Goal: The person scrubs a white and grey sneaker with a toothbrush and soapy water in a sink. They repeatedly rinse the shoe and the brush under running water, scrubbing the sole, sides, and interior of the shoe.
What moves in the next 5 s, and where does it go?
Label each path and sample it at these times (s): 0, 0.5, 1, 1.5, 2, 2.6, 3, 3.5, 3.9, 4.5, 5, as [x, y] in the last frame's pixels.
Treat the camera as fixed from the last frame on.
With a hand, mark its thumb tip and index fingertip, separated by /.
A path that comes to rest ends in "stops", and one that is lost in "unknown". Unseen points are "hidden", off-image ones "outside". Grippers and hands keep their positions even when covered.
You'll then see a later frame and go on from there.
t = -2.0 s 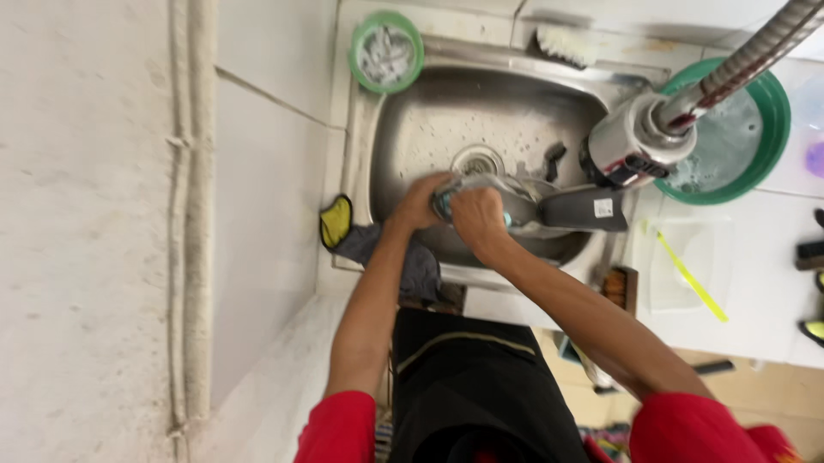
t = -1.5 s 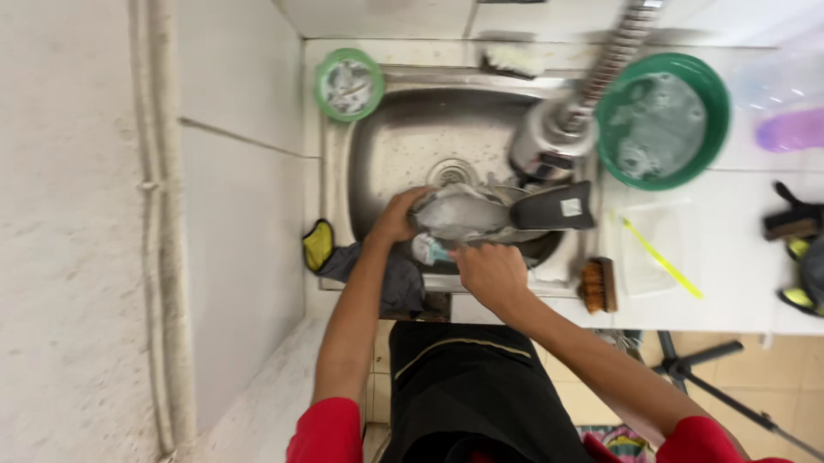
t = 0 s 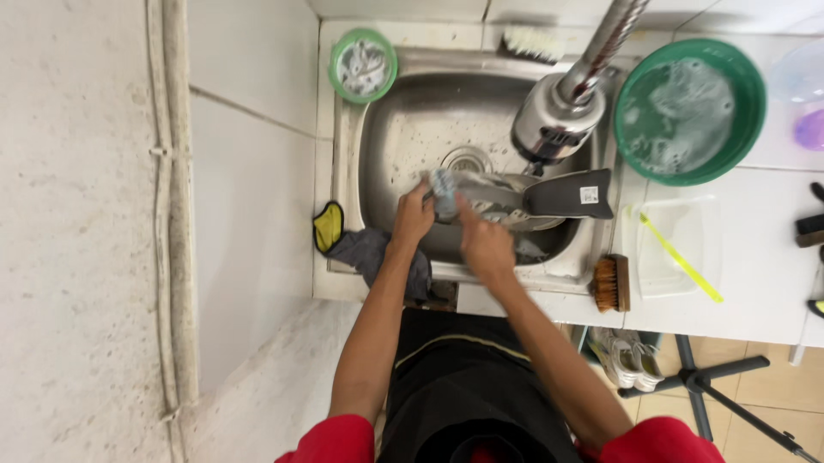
light blue brush with white bristles: [449, 199] [447, 210] [444, 210] [452, 218] [445, 210] [441, 212] [476, 206] [439, 208] [443, 231] [449, 228] [440, 229]
left hand: [433, 204]/[429, 179] [441, 181]/[463, 177] [444, 183]/[464, 188] [454, 249]/[449, 183] [460, 233]/[448, 186] [462, 233]/[453, 187] [455, 237]/[450, 188] [457, 233]/[447, 187] [451, 230]/[449, 189] [438, 193]/[431, 191] [410, 168]/[450, 183]
right hand: [469, 231]/[457, 205] [452, 237]/[456, 244] [457, 235]/[459, 245] [464, 237]/[469, 223] [468, 226]/[473, 236] [462, 223]/[465, 235] [492, 242]/[493, 223] [457, 237]/[445, 216] [464, 262]/[449, 241] [461, 235]/[453, 231] [453, 241]/[448, 244]

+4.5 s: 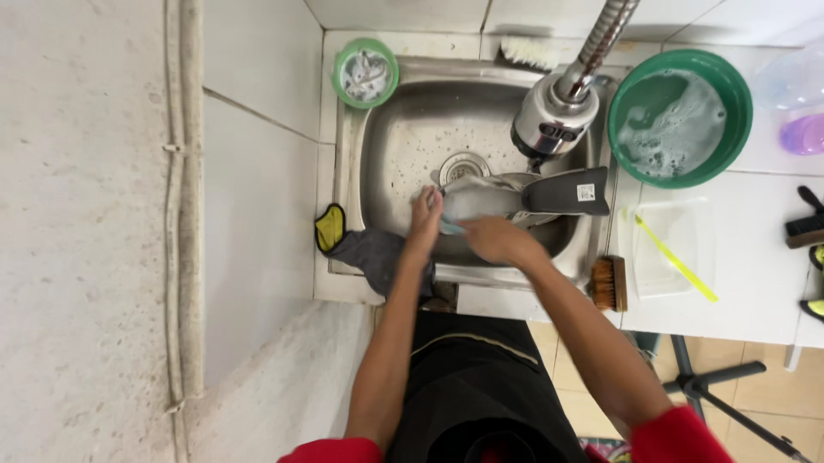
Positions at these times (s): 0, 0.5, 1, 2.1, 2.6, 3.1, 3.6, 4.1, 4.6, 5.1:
white and grey sneaker: [500, 199] [494, 212] [498, 211] [501, 211] [501, 210] [498, 215] [491, 216] [490, 214] [472, 207] [476, 195]
light blue brush with white bristles: [452, 228] [443, 229] [439, 215] [450, 234] [445, 221] [466, 246] [450, 237] [445, 220] [496, 213] [453, 214]
left hand: [442, 192]/[434, 191] [414, 168]/[453, 183] [417, 173]/[458, 184] [421, 171]/[467, 191] [421, 169]/[469, 189] [432, 167]/[468, 188] [436, 222]/[436, 217] [441, 226]/[443, 206] [457, 214]/[421, 220] [461, 221]/[436, 193]
right hand: [464, 234]/[456, 231] [456, 240]/[450, 244] [450, 239]/[445, 224] [466, 259]/[466, 268] [452, 247]/[458, 258] [483, 261]/[473, 260] [462, 281]/[448, 244] [457, 254]/[446, 234] [510, 238]/[496, 214] [482, 230]/[465, 220]

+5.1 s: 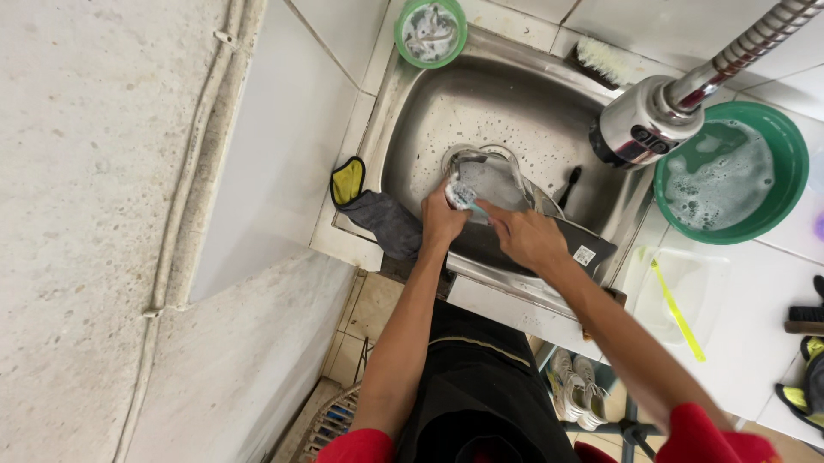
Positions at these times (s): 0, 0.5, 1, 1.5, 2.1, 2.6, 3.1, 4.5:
white and grey sneaker: [500, 193] [499, 192] [493, 196] [499, 197] [521, 213] [525, 209] [529, 209] [503, 197]
light blue brush with white bristles: [472, 205] [467, 189] [476, 159] [496, 170] [473, 186] [478, 184] [470, 186] [710, 208]
left hand: [476, 215]/[460, 179] [469, 205]/[464, 198] [467, 209]/[456, 183] [462, 217]/[446, 189] [500, 161]/[501, 162] [496, 164]/[499, 165] [491, 151]/[501, 163] [469, 243]/[470, 241]
right hand: [497, 229]/[482, 215] [488, 217]/[473, 197] [486, 189]/[482, 170] [499, 205]/[495, 182] [473, 197]/[472, 204] [479, 192]/[479, 206] [473, 210]/[474, 219] [687, 250]/[700, 222]

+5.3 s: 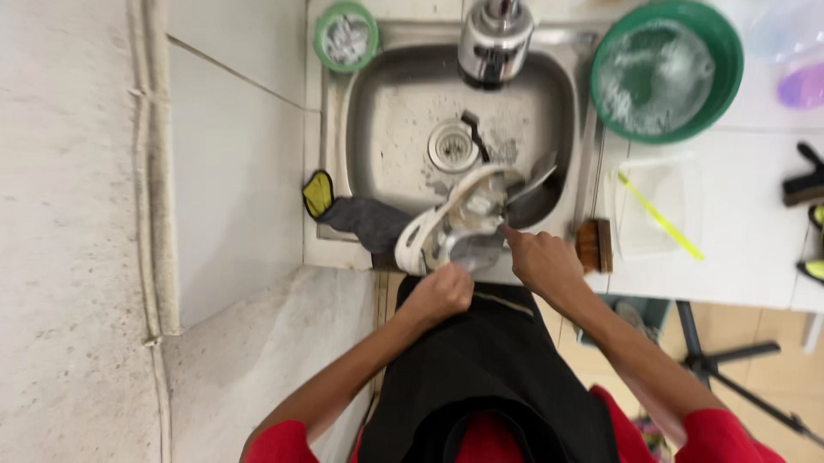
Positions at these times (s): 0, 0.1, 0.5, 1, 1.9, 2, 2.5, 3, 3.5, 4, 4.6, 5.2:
white and grey sneaker: [461, 221] [452, 213] [447, 215] [443, 208] [452, 226] [447, 228] [451, 228] [457, 231] [461, 230] [456, 225] [444, 219] [445, 222]
light blue brush with white bristles: [498, 231] [464, 261] [470, 257] [457, 245] [470, 259] [468, 275] [461, 275] [491, 285] [494, 276] [503, 267] [473, 278] [494, 255]
left hand: [463, 279]/[461, 291] [465, 276]/[458, 298] [462, 282]/[459, 300] [436, 257]/[436, 260] [465, 300]/[455, 307] [467, 296]/[455, 303] [468, 300]/[460, 302] [479, 289]/[471, 299] [477, 283]/[467, 302] [471, 281]/[464, 300] [450, 276]/[448, 291] [451, 279]/[454, 285]
right hand: [517, 252]/[505, 244] [495, 295]/[478, 280] [486, 286]/[482, 280] [476, 267]/[466, 254] [487, 285]/[486, 280] [479, 297]/[484, 299] [478, 296]/[472, 282] [508, 315]/[502, 294] [510, 312]/[498, 285] [517, 297]/[510, 279] [493, 312]/[484, 292] [513, 280]/[503, 263]

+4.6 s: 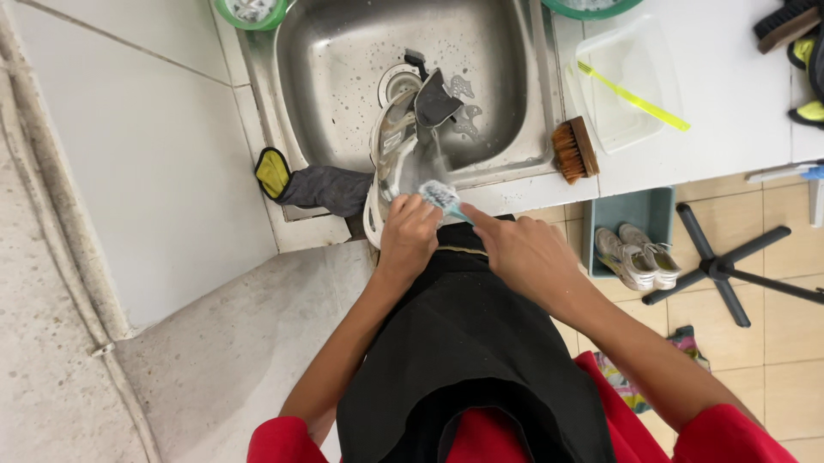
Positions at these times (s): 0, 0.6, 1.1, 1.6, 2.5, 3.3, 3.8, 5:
white and grey sneaker: [409, 157] [412, 160] [396, 157] [398, 147] [404, 151] [421, 180] [419, 155] [409, 147]
light blue brush with white bristles: [452, 206] [471, 180] [452, 164] [430, 184] [475, 128] [444, 116] [424, 125] [416, 139]
left hand: [432, 217]/[433, 233] [434, 220]/[438, 225] [404, 211]/[405, 194] [407, 201]/[403, 213] [400, 196]/[408, 194] [430, 164]/[409, 145] [390, 145]/[396, 156] [394, 133]/[395, 147]
right hand: [481, 234]/[469, 220] [496, 199]/[484, 187] [481, 193]/[461, 168] [460, 210]/[441, 190] [502, 154]/[478, 132] [477, 159]/[454, 143] [464, 156]/[435, 129] [450, 175]/[427, 149]

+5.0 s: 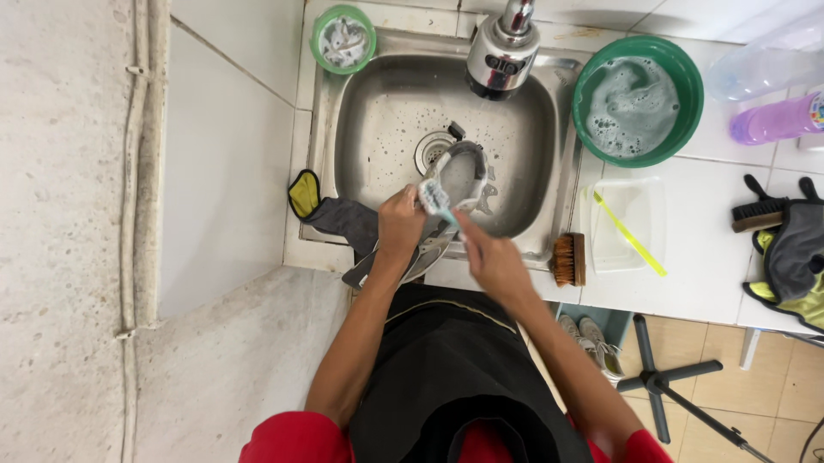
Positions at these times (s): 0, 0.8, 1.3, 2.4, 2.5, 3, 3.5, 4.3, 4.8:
white and grey sneaker: [435, 212] [442, 214] [427, 164] [404, 185] [395, 209] [425, 224] [430, 230] [432, 229] [443, 228]
light blue brush with white bristles: [445, 212] [465, 158] [493, 163] [604, 138] [533, 190] [455, 242] [456, 256] [468, 252] [489, 229]
left hand: [425, 196]/[423, 209] [424, 200]/[430, 197] [392, 162]/[387, 166] [421, 231]/[427, 223] [417, 245]/[420, 243] [450, 275]/[449, 288] [455, 286]/[458, 296] [457, 284]/[458, 291] [458, 285]/[463, 292]
right hand: [466, 252]/[452, 223] [489, 193]/[475, 174] [507, 196]/[497, 163] [609, 178]/[608, 145] [545, 222]/[532, 192] [478, 263]/[469, 263] [474, 282]/[472, 290] [482, 269]/[476, 273] [501, 255]/[496, 253]

